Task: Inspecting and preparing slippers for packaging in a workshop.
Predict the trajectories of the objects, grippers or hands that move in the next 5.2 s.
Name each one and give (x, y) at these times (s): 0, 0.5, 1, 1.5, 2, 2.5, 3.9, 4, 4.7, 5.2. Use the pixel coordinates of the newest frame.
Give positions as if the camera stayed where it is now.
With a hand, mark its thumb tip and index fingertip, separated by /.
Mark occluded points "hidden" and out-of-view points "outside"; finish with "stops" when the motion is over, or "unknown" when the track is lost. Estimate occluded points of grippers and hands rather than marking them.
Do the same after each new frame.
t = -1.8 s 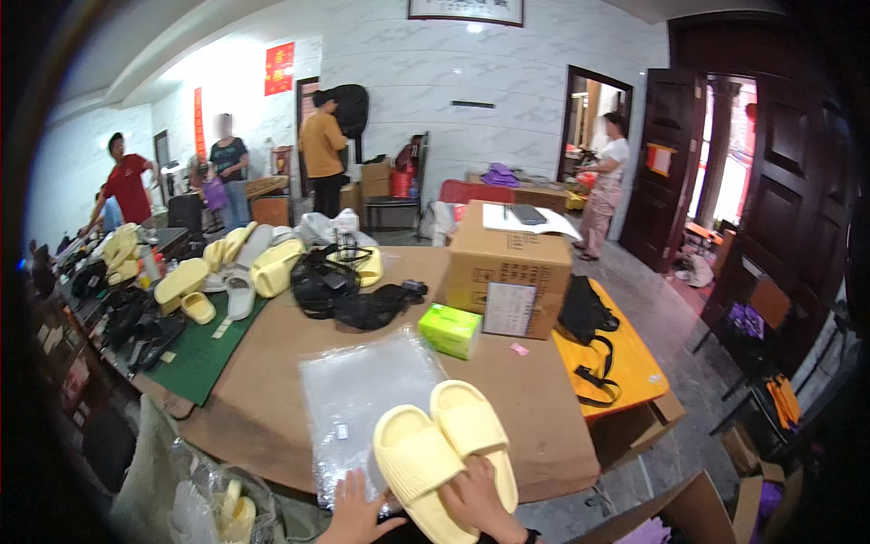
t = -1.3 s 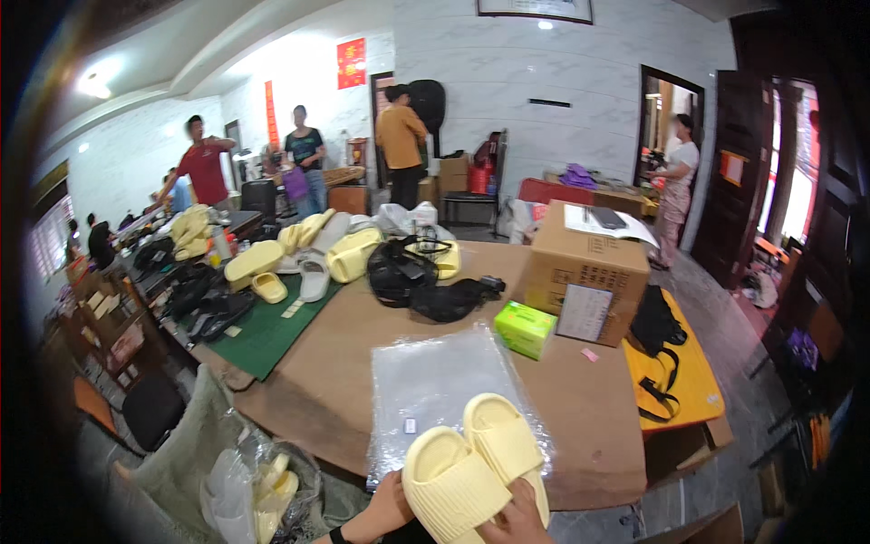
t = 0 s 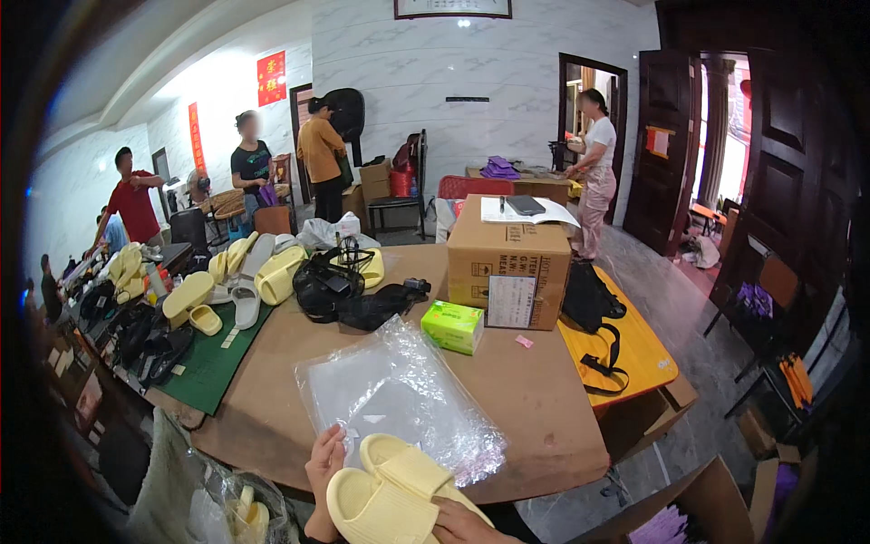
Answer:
pair of pale yellow slippers: (394, 496) (434, 476) (450, 460) (451, 452) (448, 447) (450, 443) (444, 455) (451, 454) stops
clear plastic bag: (397, 401) (394, 391) (431, 413) (431, 409) (430, 406) (432, 402) (425, 405) stops
left hand: (341, 444)/(341, 434) (359, 460)/(363, 447) (411, 495)/(419, 482) (410, 497)/(415, 474) (409, 501)/(411, 481) (407, 493)/(411, 472) (404, 506)/(409, 487) (404, 498)/(409, 478) (428, 509)/(436, 491) (422, 506)/(431, 489)
right hand: (432, 528)/(418, 514) (452, 506)/(450, 500) (452, 491)/(450, 473) (445, 488)/(439, 466) (455, 501)/(451, 476) (457, 500)/(452, 478) (469, 502)/(461, 487) (473, 491)/(463, 479) (503, 423)/(484, 424) (510, 417)/(497, 415)

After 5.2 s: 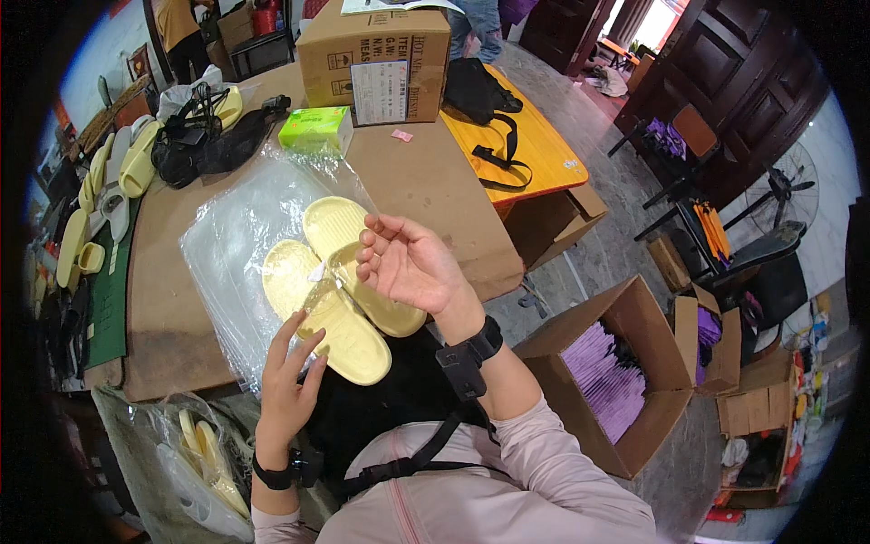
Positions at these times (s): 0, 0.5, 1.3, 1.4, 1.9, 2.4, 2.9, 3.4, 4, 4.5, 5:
pair of pale yellow slippers: (341, 288) (341, 288) (341, 288) (341, 288) (341, 288) (341, 288) (337, 283) (337, 280) (356, 266) (343, 275) (340, 272)
clear plastic bag: (302, 235) (302, 235) (302, 235) (302, 235) (302, 235) (302, 235) (302, 232) (306, 237) (323, 242) (325, 253) (325, 256)
right hand: (388, 220)/(370, 220) (394, 214)/(380, 220) (471, 209)/(463, 209) (467, 212)/(460, 213) (458, 207)/(453, 211) (404, 232)/(393, 240) (350, 285)/(345, 299) (329, 319)/(332, 304) (345, 309)/(352, 295) (358, 333)/(347, 299) (383, 353)/(360, 323)

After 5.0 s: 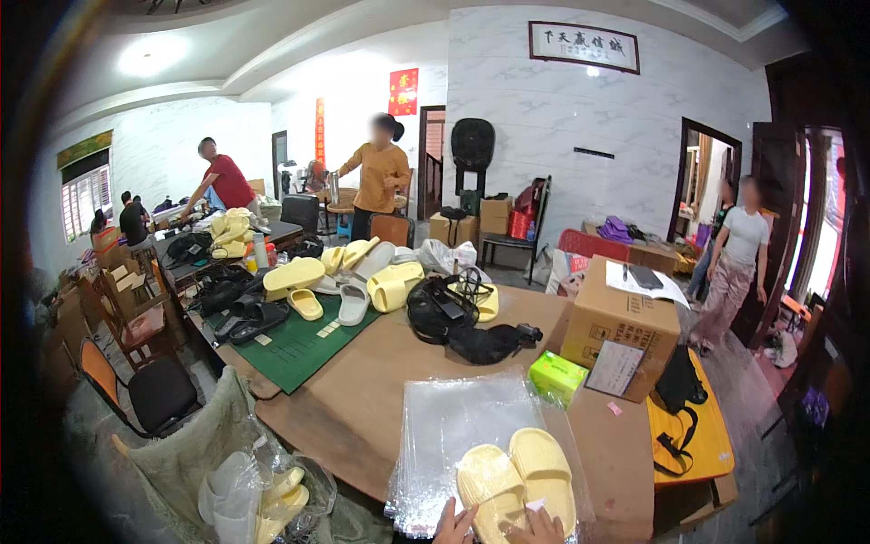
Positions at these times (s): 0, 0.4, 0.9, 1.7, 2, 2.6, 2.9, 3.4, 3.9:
pair of pale yellow slippers: (517, 486) (521, 483) (522, 480) (521, 476) (517, 477) (516, 473) stops
right hand: outside/(510, 527) outside/(511, 537) outside/(511, 533) outside/(528, 519) outside/(533, 522) outside/(526, 513) (494, 542)/(523, 507) (490, 540)/(520, 506) (496, 534)/(521, 507)

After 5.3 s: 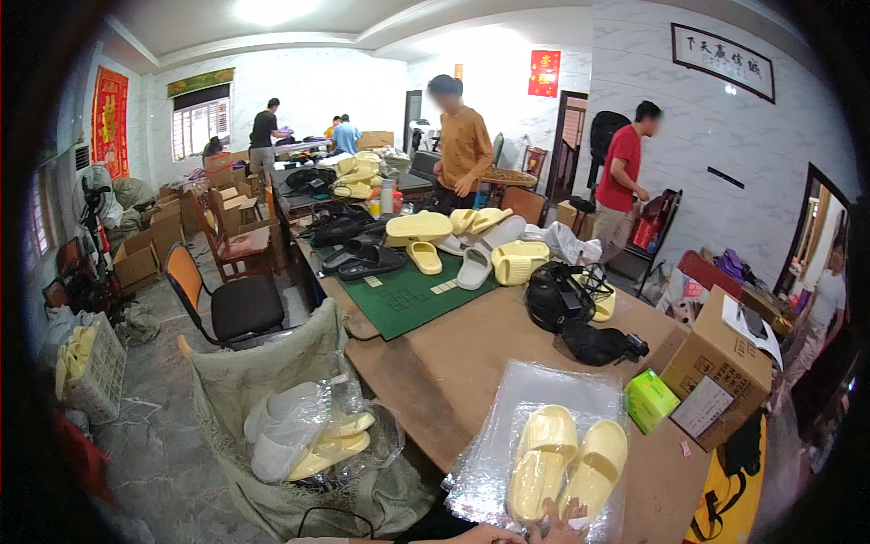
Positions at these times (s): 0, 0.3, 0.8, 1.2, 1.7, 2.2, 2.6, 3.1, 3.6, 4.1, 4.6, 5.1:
clear plastic bag: (567, 465) (563, 466) (563, 478) (563, 481) (573, 480) (570, 486) (571, 474) (563, 478) stops
left hand: outside (504, 532)/(518, 529) (514, 538)/(518, 539) (503, 536)/(516, 536) (497, 523)/(509, 512) (495, 518)/(505, 505) (458, 446)/(466, 431) (403, 391)/(411, 371) (416, 392)/(417, 356) (419, 349)/(423, 309) (431, 371)/(435, 330) (441, 359)/(442, 315)
right hand: (530, 527)/(551, 508) (540, 535)/(573, 518) outside/(561, 508) (553, 543)/(560, 518) (583, 536)/(595, 517) (582, 536)/(591, 520) (562, 532)/(572, 513) outside/(644, 526) (687, 525)/(695, 502) (714, 526)/(714, 511) (702, 521)/(708, 498) (719, 502)/(730, 473)

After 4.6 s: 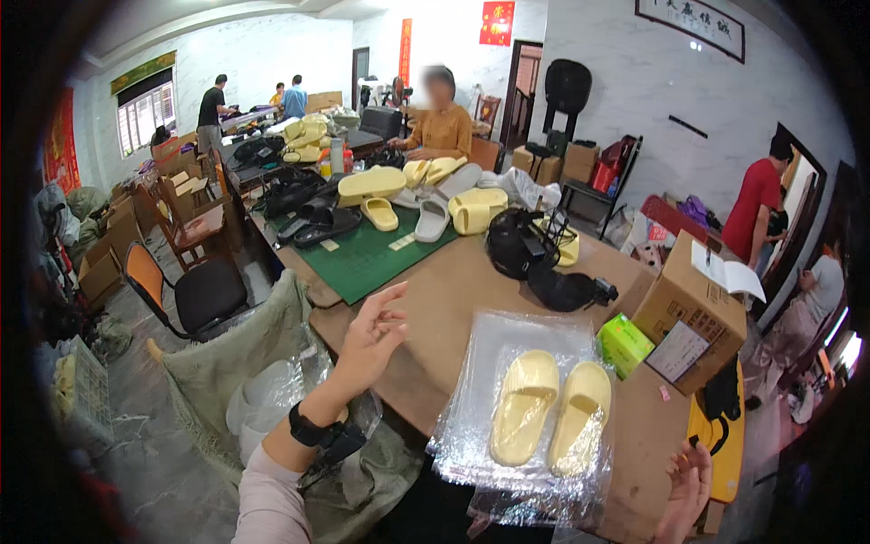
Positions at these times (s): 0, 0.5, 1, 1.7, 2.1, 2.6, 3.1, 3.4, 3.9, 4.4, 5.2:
pair of pale yellow slippers: (552, 412) (552, 412) (552, 412) (552, 412) (552, 412) (552, 412) (552, 412) (552, 412) (552, 412) (552, 412) (597, 423)
clear plastic bag: (546, 432) (546, 432) (546, 432) (546, 432) (546, 432) (546, 432) (546, 432) (546, 432) (546, 432) (546, 432) (600, 433)
left hand: (405, 331)/(404, 287) (414, 319)/(410, 272) (399, 355)/(394, 298) outside (509, 481)/(516, 437) (493, 399)/(494, 344) (464, 324)/(406, 254) (419, 419)/(357, 368) (505, 489)/(506, 450) (515, 480)/(508, 449) (478, 486)/(477, 455)
right hand: (696, 467)/(699, 444) (712, 450)/(719, 420) (720, 478)/(726, 450) outside (571, 536)/(576, 500) (586, 518)/(599, 482) (575, 518)/(587, 484) (560, 516)/(581, 479) (529, 500)/(554, 471) (508, 510)/(533, 458) (579, 491)/(613, 467)

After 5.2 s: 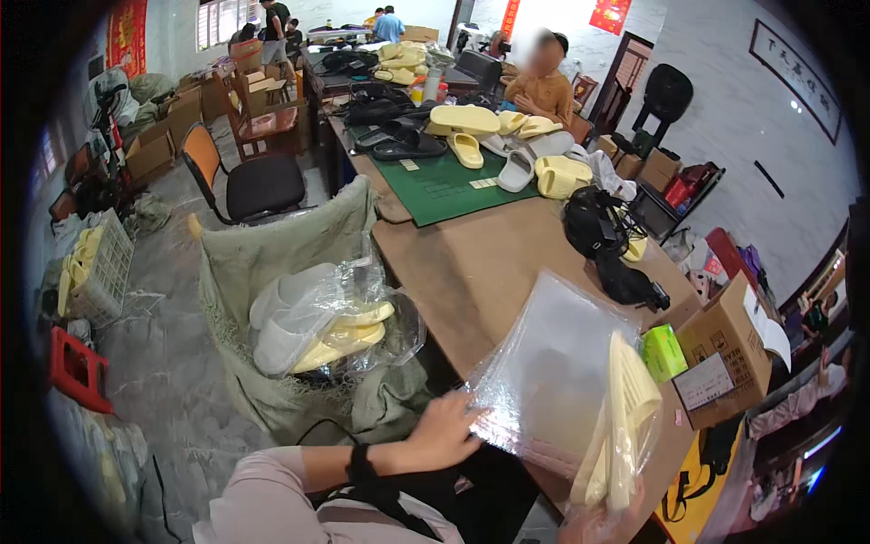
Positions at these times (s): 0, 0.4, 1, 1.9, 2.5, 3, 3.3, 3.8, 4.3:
pair of pale yellow slippers: (618, 422) (449, 438) (429, 415) (649, 405) (645, 406) (626, 404) (612, 397) (501, 397) (317, 281)
clear plastic bag: (618, 432) (443, 442) (426, 418) (647, 415) (646, 418) (628, 421) (606, 405) (493, 407) (343, 293)
left hand: (490, 447)/(501, 415) (394, 411)/(400, 386) (439, 480)/(463, 465) outside (529, 249)/(553, 242) (486, 214)/(509, 208) (526, 358)/(534, 337) (488, 480)/(516, 466) (337, 339)/(363, 315)
right hand: (580, 484)/(620, 470) (527, 496)/(530, 475) (495, 494)/(494, 481) (651, 454)/(676, 443) (655, 475)/(673, 463) (649, 473)/(669, 461) (614, 480)/(643, 468) (510, 488)/(518, 481) (515, 479)/(539, 463)

